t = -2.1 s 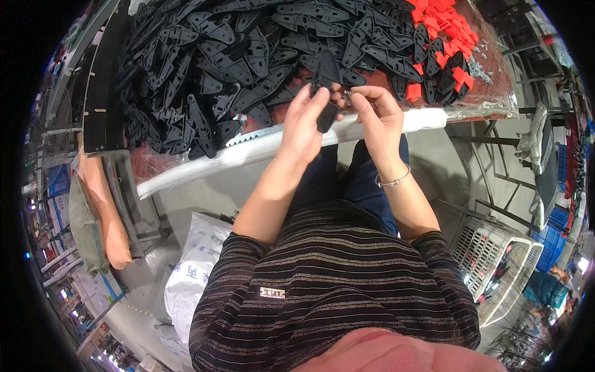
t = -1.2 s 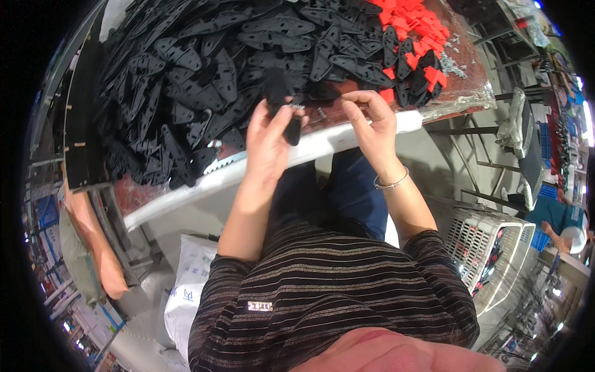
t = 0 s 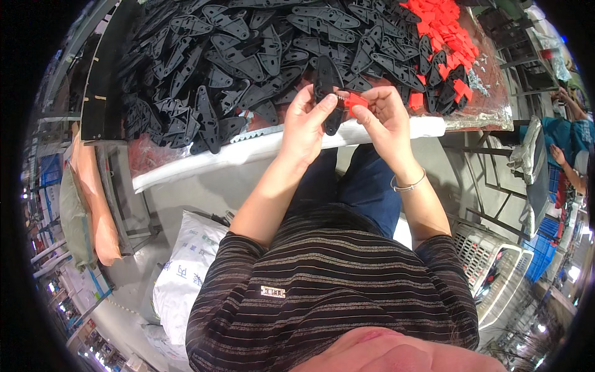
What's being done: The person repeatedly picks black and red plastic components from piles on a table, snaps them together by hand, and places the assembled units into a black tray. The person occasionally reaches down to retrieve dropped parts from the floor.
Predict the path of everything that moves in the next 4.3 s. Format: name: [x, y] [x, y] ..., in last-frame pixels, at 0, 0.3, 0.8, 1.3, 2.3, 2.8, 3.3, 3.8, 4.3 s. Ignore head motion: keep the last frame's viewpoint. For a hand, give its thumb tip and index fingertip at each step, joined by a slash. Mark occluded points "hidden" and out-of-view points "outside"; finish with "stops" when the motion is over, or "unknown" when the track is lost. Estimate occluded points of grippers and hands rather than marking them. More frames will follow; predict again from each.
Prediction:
black oval plastic plate: [328, 94] [338, 99] [361, 119] [353, 116] [451, 85] [456, 92] stops
red plastic clip: [356, 101] [358, 105] [374, 134] [356, 123] [451, 80] [459, 89] stops
black oval plastic plate: hidden hidden hidden hidden hidden hidden hidden [204, 105] [333, 111]
small metal spring: hidden hidden hidden hidden hidden hidden [351, 108] [372, 108] [347, 122]
left hand: [331, 95]/[332, 89] [343, 104]/[346, 96] [373, 129]/[360, 94] [357, 129]/[351, 100] [348, 115]/[353, 103] [348, 107]/[347, 102] [334, 115]/[335, 96] [215, 115]/[195, 102] [331, 116]/[329, 93]
right hand: [356, 108]/[363, 95] [354, 116]/[364, 105] [377, 92]/[360, 75] [364, 92]/[357, 87] [449, 90]/[460, 85] [355, 116]/[360, 107] [359, 108]/[361, 103] [359, 107]/[361, 103] [355, 120]/[355, 113]

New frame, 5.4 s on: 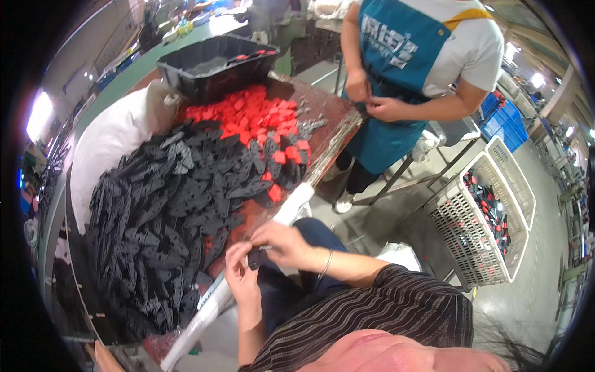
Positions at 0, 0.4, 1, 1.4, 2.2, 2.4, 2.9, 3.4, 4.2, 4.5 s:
black oval plastic plate: [255, 258] [259, 244] [238, 225] [237, 221] [241, 241] [249, 242] [257, 241] [264, 232] [258, 190] [277, 162]
small metal spring: [265, 247] [267, 243] [245, 221] [242, 215] [246, 235] hidden hidden hidden hidden hidden
red plastic clip: hidden hidden hidden hidden [256, 228] [259, 232] [270, 241] [267, 217] [263, 183] [280, 151]
left hand: [256, 258]/[248, 245] [256, 248]/[255, 239] [241, 228]/[237, 218] [241, 222]/[236, 218] [245, 243]/[239, 233] [255, 243]/[251, 233] [264, 241]/[258, 225] [268, 244]/[260, 228] [268, 202]/[261, 188] [254, 195]/[247, 178]
right hand: [264, 252]/[257, 241] [272, 224]/[264, 219] [292, 112]/[294, 107] [265, 130]/[265, 123] [257, 234]/[257, 223] [257, 235]/[258, 226] [245, 224]/[233, 216] [248, 227]/[251, 225] [273, 203]/[269, 179] [282, 164]/[286, 150]

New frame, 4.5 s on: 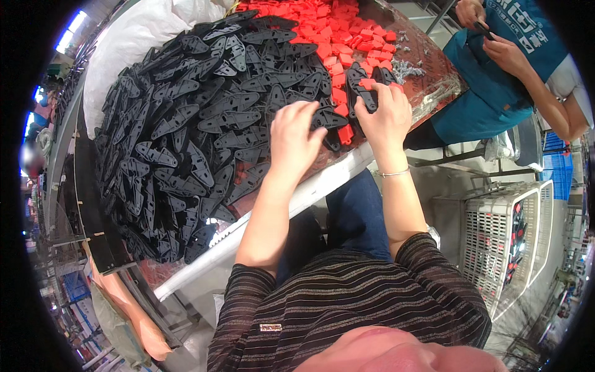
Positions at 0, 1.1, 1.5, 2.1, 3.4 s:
black oval plastic plate: [359, 96] [339, 91] stops
red plastic clip: [367, 85] [345, 86] stops
black oval plastic plate: [321, 118] [306, 137] [304, 132] [303, 132] [287, 153]
left hand: [317, 128]/[315, 103] [304, 145]/[305, 134] [304, 138]/[302, 130] [302, 137]/[303, 126] [303, 153]/[292, 146]
right hand: [364, 101]/[376, 87] [313, 157]/[318, 143] [428, 64]/[431, 62] [426, 51]/[430, 50] [306, 146]/[309, 159]

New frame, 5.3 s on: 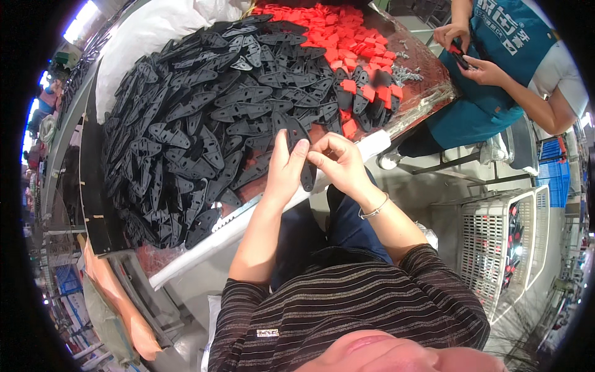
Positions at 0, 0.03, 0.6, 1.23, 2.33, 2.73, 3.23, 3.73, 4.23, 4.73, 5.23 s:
black oval plastic plate: [299, 152] [301, 149] [295, 132] [290, 125] [274, 133] [276, 142] [283, 137] [289, 138] [283, 138] [299, 141] [307, 155]
small metal spring: [311, 149] [313, 145] [306, 129] [301, 122] [283, 123] [277, 126] [288, 129] hidden hidden hidden hidden
red plastic clip: hidden hidden hidden hidden [298, 122] [293, 124] [301, 128] [302, 130] [297, 138] [313, 147] [311, 152]
left hand: [304, 140]/[300, 131] [306, 140]/[301, 129] [293, 126]/[295, 116] [291, 122]/[289, 112] [283, 130]/[274, 113] [281, 129]/[271, 112] [292, 132]/[284, 118] [280, 124]/[287, 116] [275, 124]/[282, 116] [303, 135]/[300, 120] [310, 142]/[305, 119]
right hand: [310, 155]/[316, 154] [311, 153]/[317, 153] [348, 63]/[357, 56] [345, 52]/[346, 44] [297, 125]/[304, 116] [294, 126]/[302, 120] [299, 130]/[309, 124] [300, 134]/[311, 128] [296, 139]/[307, 133] [308, 127]/[313, 112] [302, 106]/[298, 120]

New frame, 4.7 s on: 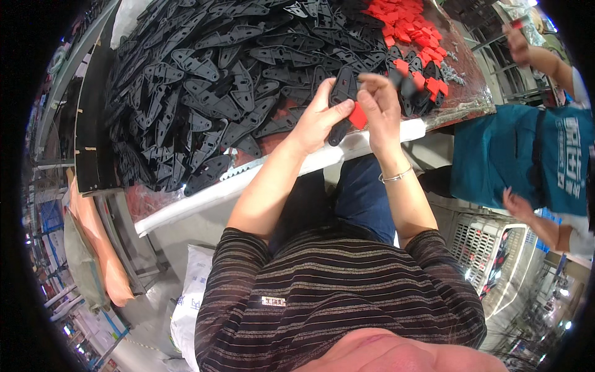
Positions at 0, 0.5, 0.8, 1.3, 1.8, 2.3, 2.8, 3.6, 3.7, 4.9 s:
black oval plastic plate: [342, 105] [348, 121] [347, 118] [373, 83] [379, 89] hidden hidden hidden hidden hidden
red plastic clip: [357, 115] [353, 119] [352, 113] [380, 73] [394, 90] hidden hidden hidden hidden hidden
black oval plastic plate: hidden hidden hidden hidden [314, 116] [293, 147] [321, 121] [322, 118] [322, 121] [336, 129]
small metal spring: hidden hidden hidden hidden hidden hidden hidden [351, 110] [348, 107] [346, 128]
left hand: [350, 100]/[348, 84] [358, 110]/[351, 84] [354, 104]/[347, 81] [321, 84]/[313, 64] [287, 97]/[281, 89] [290, 115]/[327, 126] [318, 121]/[317, 109] [321, 125]/[316, 113] [321, 125]/[316, 114] [337, 133]/[329, 120]
right hand: [359, 93]/[366, 80] [359, 71]/[350, 83] [361, 67]/[350, 80] [372, 85]/[389, 68] [317, 124]/[329, 101] [322, 151]/[328, 141] [372, 121]/[365, 117] [351, 115]/[348, 101] [347, 116]/[346, 103] [345, 136]/[346, 125]

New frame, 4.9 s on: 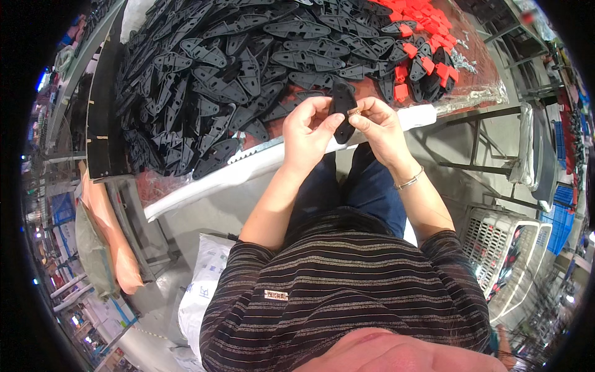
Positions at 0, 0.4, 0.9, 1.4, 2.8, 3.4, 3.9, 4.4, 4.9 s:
black oval plastic plate: [343, 112] [350, 131] [319, 101] [306, 100] [315, 103] [314, 106] [317, 106] [313, 113] [325, 109]
small metal spring: [353, 111] [369, 129] hidden hidden hidden [325, 106] [327, 105] hidden hidden
red plastic clip: [401, 92] [401, 92] [401, 92] [401, 92] [401, 92] [401, 92] [398, 83] [396, 74] [381, 99]
left hand: [344, 115]/[336, 102] [319, 114]/[338, 107] [314, 92]/[316, 79] [307, 89]/[309, 76] [317, 96]/[316, 87] [315, 97]/[314, 89] [316, 96]/[316, 88] [317, 99]/[319, 83] [332, 102]/[327, 85]
right hand: [353, 118]/[353, 108] [367, 134]/[366, 120] unknown

